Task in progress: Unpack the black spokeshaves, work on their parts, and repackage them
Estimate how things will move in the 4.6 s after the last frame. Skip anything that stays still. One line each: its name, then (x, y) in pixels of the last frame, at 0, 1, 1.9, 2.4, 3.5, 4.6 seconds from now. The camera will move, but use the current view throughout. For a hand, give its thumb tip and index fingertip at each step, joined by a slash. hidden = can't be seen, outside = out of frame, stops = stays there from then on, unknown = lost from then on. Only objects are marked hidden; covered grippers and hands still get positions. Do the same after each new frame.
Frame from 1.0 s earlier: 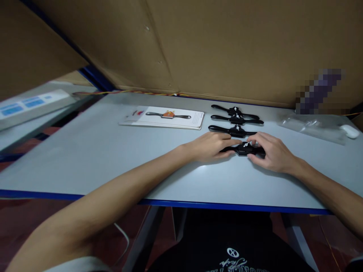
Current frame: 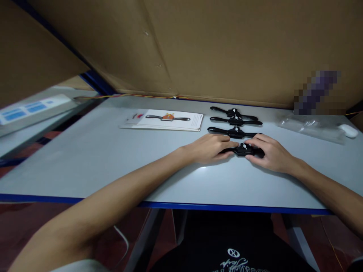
right hand: (247, 155)/(244, 147) (246, 156)/(246, 149) (252, 152)/(245, 147) (254, 146)/(242, 142) (255, 147)/(245, 147) (248, 149)/(239, 144)

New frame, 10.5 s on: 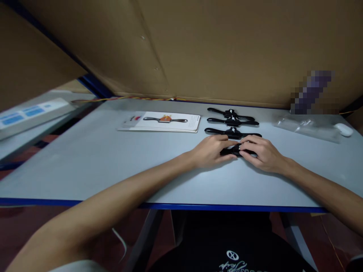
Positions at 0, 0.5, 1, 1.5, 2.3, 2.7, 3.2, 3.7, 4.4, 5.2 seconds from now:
right hand: (241, 152)/(237, 153) (246, 149)/(234, 146) (247, 148)/(233, 146) (241, 147)/(241, 148) (248, 148)/(234, 149) (242, 148)/(244, 149) (244, 152)/(235, 150) (242, 149)/(243, 149) (240, 145)/(243, 150) (252, 138)/(254, 147)

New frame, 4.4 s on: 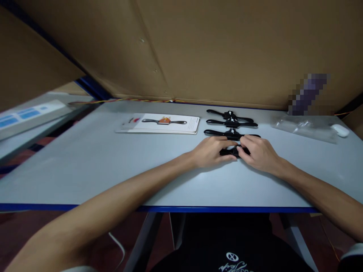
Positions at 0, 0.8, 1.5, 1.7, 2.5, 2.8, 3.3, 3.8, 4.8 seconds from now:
left hand: (237, 157)/(236, 147) (235, 157)/(236, 143) (235, 156)/(236, 143) (236, 157)/(237, 143) (236, 157)/(236, 144) (230, 154)/(237, 144) (232, 155)/(237, 143) (235, 154)/(238, 148) (235, 152)/(240, 146)
right hand: (239, 146)/(242, 151) (251, 139)/(253, 148) (245, 155)/(246, 153) (244, 155)/(246, 155) (244, 155)/(245, 155) (245, 154)/(245, 153) (244, 154)/(247, 154) (239, 148)/(243, 153) (245, 146)/(249, 158)

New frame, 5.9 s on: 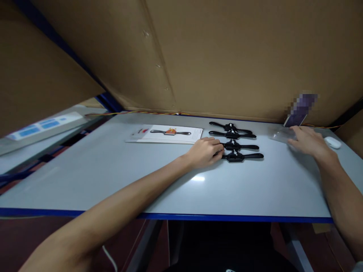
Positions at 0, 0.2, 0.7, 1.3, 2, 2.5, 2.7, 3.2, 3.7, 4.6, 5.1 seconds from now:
clear plastic blister shell: (299, 138) (298, 139) (296, 134) (243, 147) (231, 137) (242, 130) (235, 134) (232, 156) (233, 165) stops
left hand: (222, 150)/(219, 153) (222, 152)/(220, 155) (222, 151)/(222, 155) (228, 166)/(238, 156) (215, 140)/(225, 138) (218, 135)/(217, 132) (217, 138)/(219, 132) (215, 149)/(217, 151) (223, 154)/(215, 157) (224, 158)/(209, 156) (224, 158)/(209, 156)
right hand: (290, 138)/(289, 131) (294, 138)/(288, 132) (289, 130)/(292, 124) (248, 150)/(246, 140) (249, 159)/(243, 158) (250, 155)/(246, 155) (248, 156)/(247, 157) (253, 153)/(251, 155) (249, 156)/(246, 155) (248, 159)/(244, 158) (247, 158)/(248, 159)

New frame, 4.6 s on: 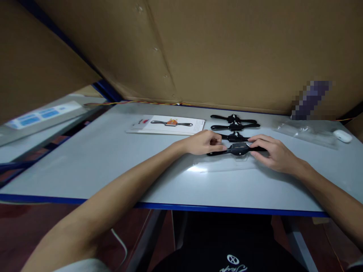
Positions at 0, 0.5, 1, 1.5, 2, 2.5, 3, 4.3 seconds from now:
black spokeshave: (239, 150) (239, 151) (240, 152) (242, 151) (247, 151) (247, 150) (249, 152) (243, 154)
clear plastic blister shell: (236, 157) (236, 157) (237, 159) (240, 155) (246, 155) (246, 155) (248, 157) (244, 159)
printed backing card: (167, 124) (167, 124) (167, 124) (166, 125) (174, 123) (178, 136) (181, 147) (192, 151)
left hand: (227, 150)/(212, 148) (227, 150)/(212, 148) (226, 149)/(213, 149) (192, 115)/(190, 115) (197, 113)/(193, 116) (214, 135)/(200, 131) (217, 141)/(200, 144) (229, 143)/(216, 149)
right hand: (252, 151)/(248, 150) (251, 151)/(252, 151) (251, 151)/(248, 142) (252, 150)/(248, 144) (257, 146)/(254, 146) (256, 146)/(259, 149) (258, 145)/(261, 150) (255, 147)/(254, 151)

